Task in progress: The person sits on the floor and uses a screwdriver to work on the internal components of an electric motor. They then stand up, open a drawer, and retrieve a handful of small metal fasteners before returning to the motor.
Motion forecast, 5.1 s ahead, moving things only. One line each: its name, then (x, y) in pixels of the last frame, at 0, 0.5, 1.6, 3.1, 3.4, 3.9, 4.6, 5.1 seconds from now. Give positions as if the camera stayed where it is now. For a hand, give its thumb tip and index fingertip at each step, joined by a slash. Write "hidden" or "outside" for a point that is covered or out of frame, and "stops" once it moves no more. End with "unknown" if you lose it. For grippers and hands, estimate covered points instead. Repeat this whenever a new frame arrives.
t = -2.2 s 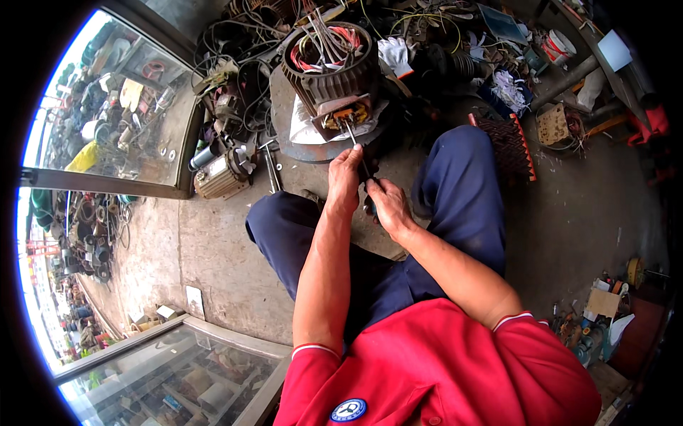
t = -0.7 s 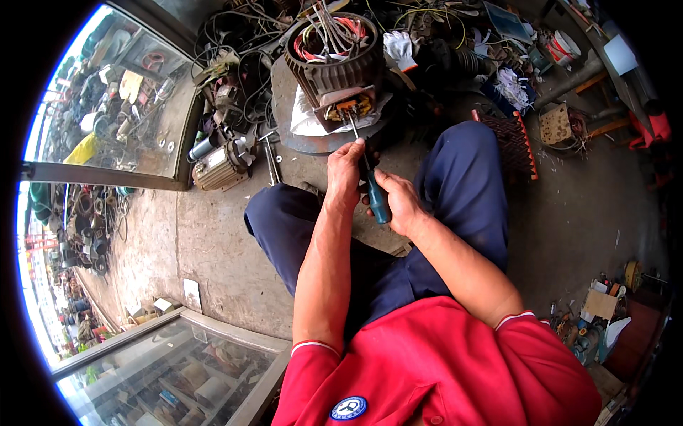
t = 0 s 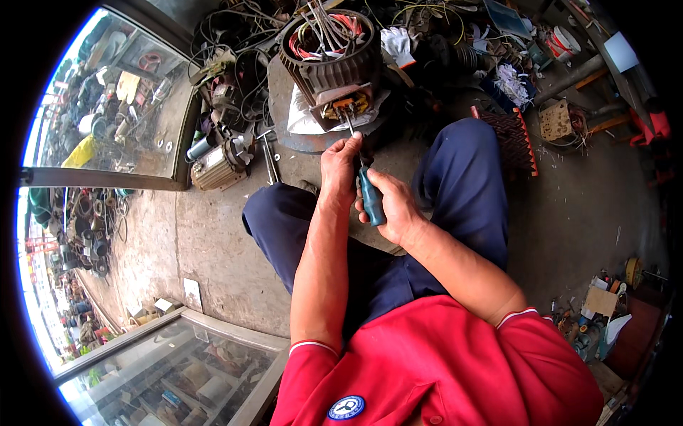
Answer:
left hand: (358, 134)/(363, 148) (355, 135)/(364, 146) (358, 137)/(363, 148) (360, 136)/(371, 150) (361, 135)/(368, 149) (343, 116)/(354, 123) (334, 107)/(347, 114) (345, 126)/(361, 132)

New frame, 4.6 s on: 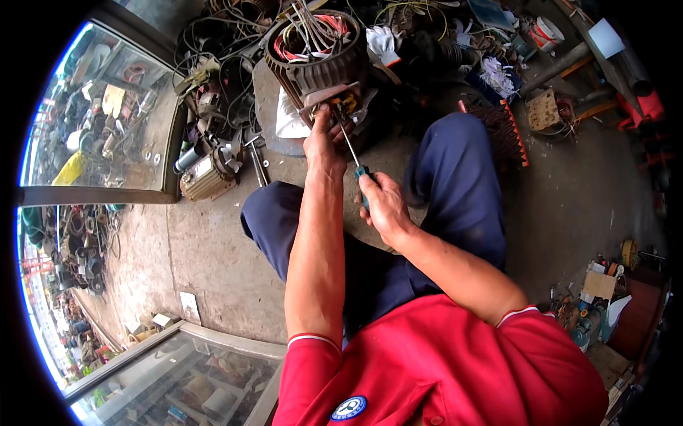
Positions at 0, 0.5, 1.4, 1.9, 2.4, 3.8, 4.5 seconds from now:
teal-handled screwdriver: (357, 165) (353, 167) (381, 160) (373, 160) (364, 156) (352, 180) (351, 169)
left hand: (322, 108)/(335, 115) (334, 126)/(350, 132) (368, 123)/(377, 135) (360, 124)/(375, 136) (361, 144)/(374, 156) (330, 111)/(331, 114) (322, 110)/(328, 116)
right hand: (361, 177)/(360, 187) (363, 171)/(361, 181) (392, 167)/(383, 177) (390, 169)/(385, 190) (371, 159)/(367, 177) (361, 169)/(354, 192) (358, 163)/(353, 184)

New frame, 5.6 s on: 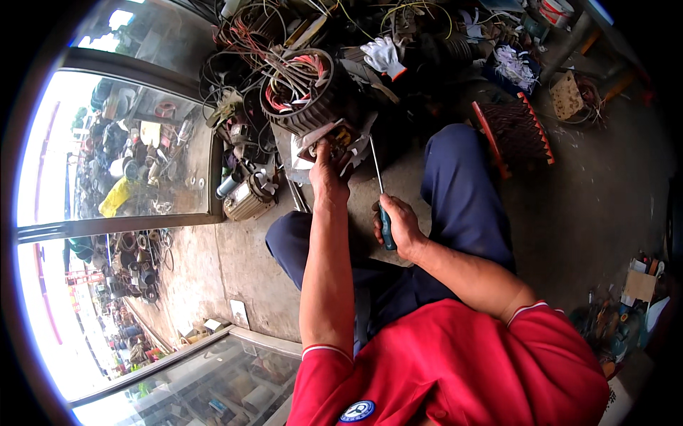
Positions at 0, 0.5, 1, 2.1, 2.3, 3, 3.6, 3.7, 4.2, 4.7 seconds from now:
teal-handled screwdriver: (381, 194) (368, 201) (360, 196) (369, 192) (371, 190) (375, 189) (367, 192) (366, 193) (349, 201) (338, 205)
left hand: (321, 141)/(330, 142) (322, 142)/(330, 141) (316, 148)/(333, 150) (351, 160)/(361, 167) (352, 160)/(362, 163) (356, 157)/(364, 164) (352, 157)/(359, 164) (349, 160)/(359, 166) (365, 233)/(352, 226) (335, 237)/(356, 225)
right hand: (384, 196)/(377, 210) (370, 210)/(368, 219) (362, 204)/(363, 213) (379, 188)/(371, 198) (380, 187)/(372, 196) (384, 185)/(373, 191) (371, 186)/(364, 197) (369, 186)/(362, 197) (343, 196)/(345, 202) (335, 206)/(335, 212)

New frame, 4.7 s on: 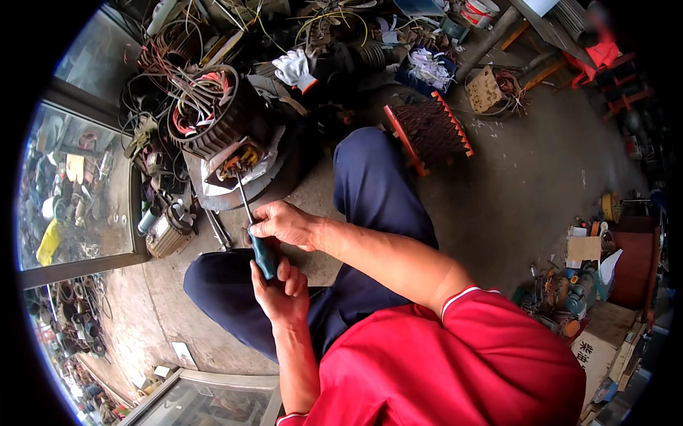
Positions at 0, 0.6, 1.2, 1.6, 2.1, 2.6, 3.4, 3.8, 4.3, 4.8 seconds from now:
teal-handled screwdriver: (253, 227) (255, 223) (259, 223) (267, 221) (268, 219) stops
left hand: (254, 261)/(274, 245) (263, 267)/(274, 258) (272, 271)/(277, 266) (274, 267)/(281, 261) (281, 262)/(291, 255) (283, 260)/(292, 254) (280, 261)/(291, 255) (277, 264)/(292, 256) (282, 261)/(290, 255) (283, 262)/(290, 256)
right hand: (250, 228)/(251, 234) (254, 240)/(256, 231) (253, 241)/(255, 233) (263, 234)/(262, 227) (265, 224)/(262, 223) (268, 228)/(265, 221) stops

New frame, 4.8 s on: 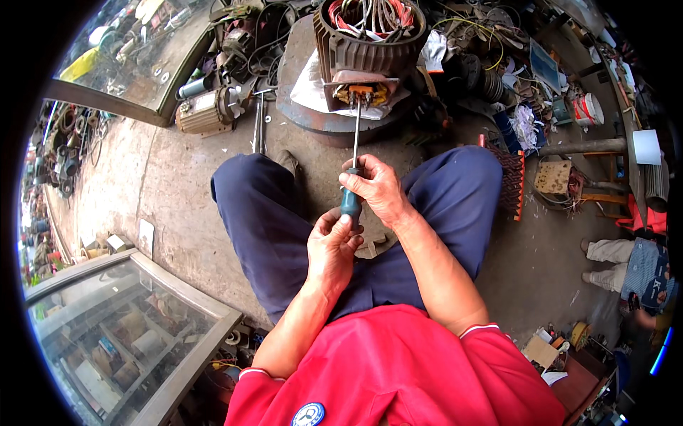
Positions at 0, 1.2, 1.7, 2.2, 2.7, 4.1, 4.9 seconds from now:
left hand: (341, 215)/(346, 212) (337, 209)/(345, 211) (348, 211)/(351, 209) (328, 209)/(345, 207) (341, 211)/(350, 210) (337, 214)/(352, 213) (345, 214)/(351, 211)

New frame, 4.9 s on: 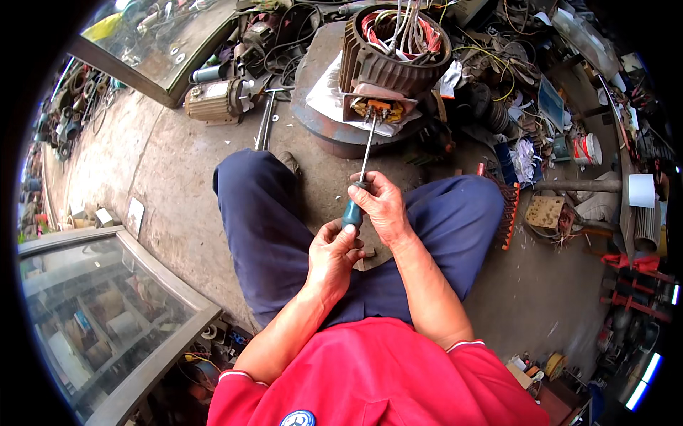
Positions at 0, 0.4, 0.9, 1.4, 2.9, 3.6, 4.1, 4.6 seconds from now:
teal-handled screwdriver: (361, 180) (359, 183) (366, 180) (375, 183) (396, 124) (405, 123) (418, 121) (419, 135)
left hand: (344, 223)/(350, 222) (332, 219)/(343, 220) (344, 221)/(359, 221) (350, 121)/(364, 130) (359, 121)/(367, 123) (373, 116)/(376, 118) (381, 109)/(386, 108) (360, 158)/(360, 156)
right hand: (354, 189)/(353, 176) (358, 188)/(354, 180) (350, 191)/(356, 182) (361, 188)/(366, 179) (386, 123)/(394, 112) (393, 129)/(400, 116) (405, 131)/(408, 121) (398, 139)/(400, 130)

